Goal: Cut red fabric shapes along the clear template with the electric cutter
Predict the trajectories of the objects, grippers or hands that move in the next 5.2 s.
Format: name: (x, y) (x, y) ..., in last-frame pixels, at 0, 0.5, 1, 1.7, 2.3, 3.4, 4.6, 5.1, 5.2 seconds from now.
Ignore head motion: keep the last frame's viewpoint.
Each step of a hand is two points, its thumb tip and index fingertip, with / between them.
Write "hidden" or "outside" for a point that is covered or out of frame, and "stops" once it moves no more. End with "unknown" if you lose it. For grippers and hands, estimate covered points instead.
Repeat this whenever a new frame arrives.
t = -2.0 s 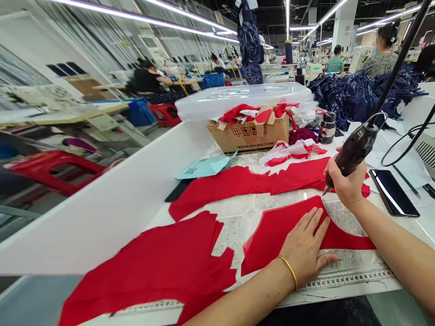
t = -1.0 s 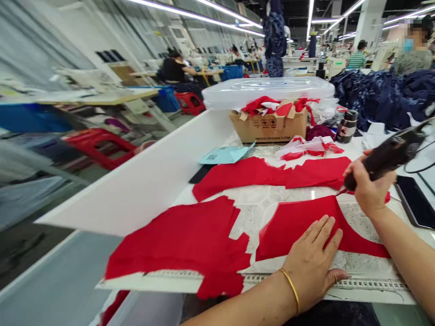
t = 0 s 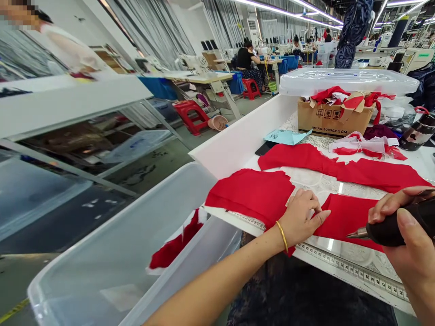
black electric cutter: (401, 226) (403, 227) (413, 230) (424, 233) (384, 189) (354, 191) hidden (379, 154) (379, 156)
red fabric panel: (359, 218) (349, 216) (357, 217) (359, 219) (345, 222) (360, 223) (353, 223) stops
left hand: (327, 210)/(318, 221) (308, 214)/(310, 202) (332, 232)/(325, 229) (355, 280)/(344, 228) (361, 286)/(343, 231) (362, 295)/(343, 237) (363, 259)/(349, 216) (365, 267)/(350, 217) (366, 267)/(350, 217)
right hand: (396, 208)/(407, 196) (387, 210)/(395, 197) (393, 212)/(403, 201) (412, 213)/(423, 202) (351, 181)/(365, 173) (321, 189)/(334, 178) unknown

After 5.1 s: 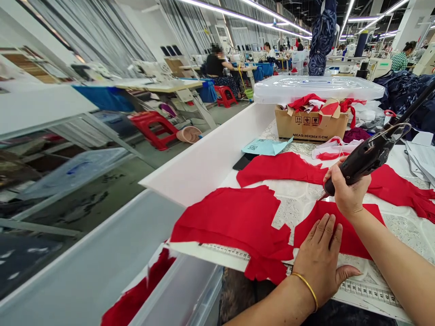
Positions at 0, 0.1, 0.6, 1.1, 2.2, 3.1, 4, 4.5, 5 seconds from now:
black electric cutter: (360, 161) (361, 163) (362, 173) (354, 181) (401, 165) (432, 168) (398, 215) (379, 220) (383, 219)
red fabric panel: (345, 231) (345, 231) (346, 236) (361, 230) (351, 229) (353, 227) (333, 223) (324, 224) (325, 222)
left hand: (362, 278)/(341, 225) (363, 278)/(340, 225) (365, 279)/(341, 226) (367, 277)/(344, 225) (359, 268)/(336, 222) (357, 265)/(337, 223) (296, 250)/(311, 224) (299, 256)/(315, 229) (304, 255)/(318, 230)

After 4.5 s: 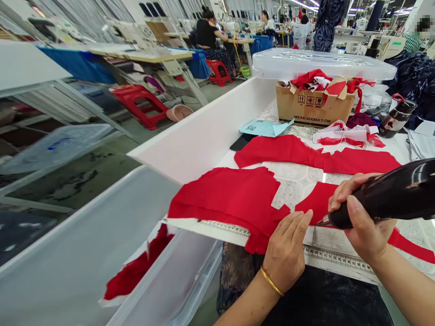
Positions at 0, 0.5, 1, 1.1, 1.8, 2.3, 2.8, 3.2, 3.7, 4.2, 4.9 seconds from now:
black electric cutter: (387, 197) (392, 195) (407, 200) (411, 201) outside outside outside outside outside outside outside
red fabric panel: (324, 204) (325, 202) (338, 205) (342, 205) (348, 206) stops
left hand: (298, 232)/(315, 208) (302, 232)/(318, 209) (300, 232)/(317, 210) (301, 232)/(318, 211) (330, 236)/(344, 224) (367, 256)/(352, 216) (368, 259)/(354, 216) (365, 253)/(356, 217) (386, 263)/(372, 221) (393, 270)/(381, 227) (391, 270)/(382, 229)
right hand: (346, 195)/(356, 185) (351, 195)/(360, 181) (374, 195)/(382, 181) (382, 195)/(390, 183) (418, 200)/(426, 190) (425, 202)/outside (426, 204)/(433, 193) (428, 203)/(430, 198) outside outside outside

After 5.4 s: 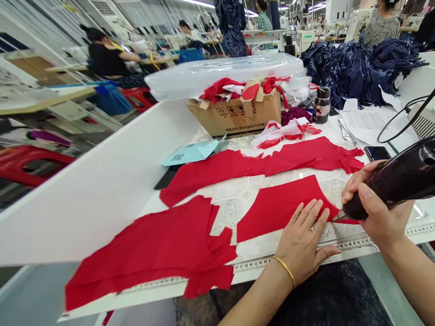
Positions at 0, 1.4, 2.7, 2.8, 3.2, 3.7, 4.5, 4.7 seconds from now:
black electric cutter: (391, 183) (422, 189) hidden hidden hidden hidden (322, 125) (322, 125)
red fabric panel: (291, 202) (297, 202) (231, 197) (176, 208) (175, 248) (175, 246) (150, 245) (150, 245)
red fabric panel: hidden hidden hidden hidden hidden hidden (291, 158) (302, 156)
left hand: (339, 247)/(329, 211) (264, 215)/(250, 210) (148, 198)/(140, 196) (103, 207)/(95, 205) (113, 261)/(116, 251) (105, 269)/(116, 253) (252, 193)/(254, 190) (272, 179)/(270, 180)
right hand: (353, 184)/(363, 173) (391, 184)/(397, 171) unknown

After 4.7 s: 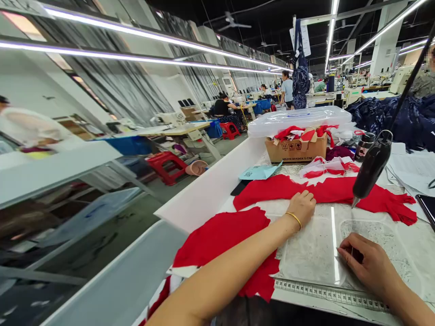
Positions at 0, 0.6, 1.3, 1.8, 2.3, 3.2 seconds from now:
red fabric panel: (347, 191) (352, 193) (358, 205) (343, 218) (375, 308) (339, 249)
left hand: (313, 206)/(311, 207) (313, 202)/(309, 201) (299, 219)/(298, 228) (295, 256)/(308, 269) (286, 253)/(270, 269) (294, 216)/(288, 223)
right hand: (340, 246)/(342, 256) (346, 241)/(346, 250) (346, 245)/(344, 252) (341, 237)/(334, 236) (382, 267)/(385, 275) (391, 231)/(390, 232)

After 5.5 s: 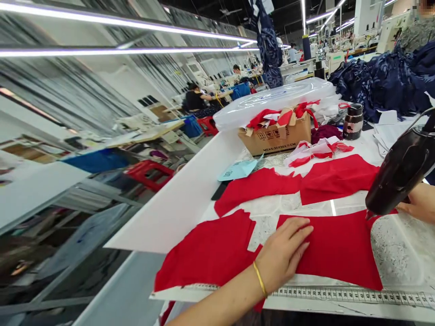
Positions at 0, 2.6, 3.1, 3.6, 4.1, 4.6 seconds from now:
red fabric panel: (338, 246) (326, 211) (326, 211) (326, 211) hidden hidden
sheer red fabric panel: hidden hidden hidden outside (330, 250) (333, 244)

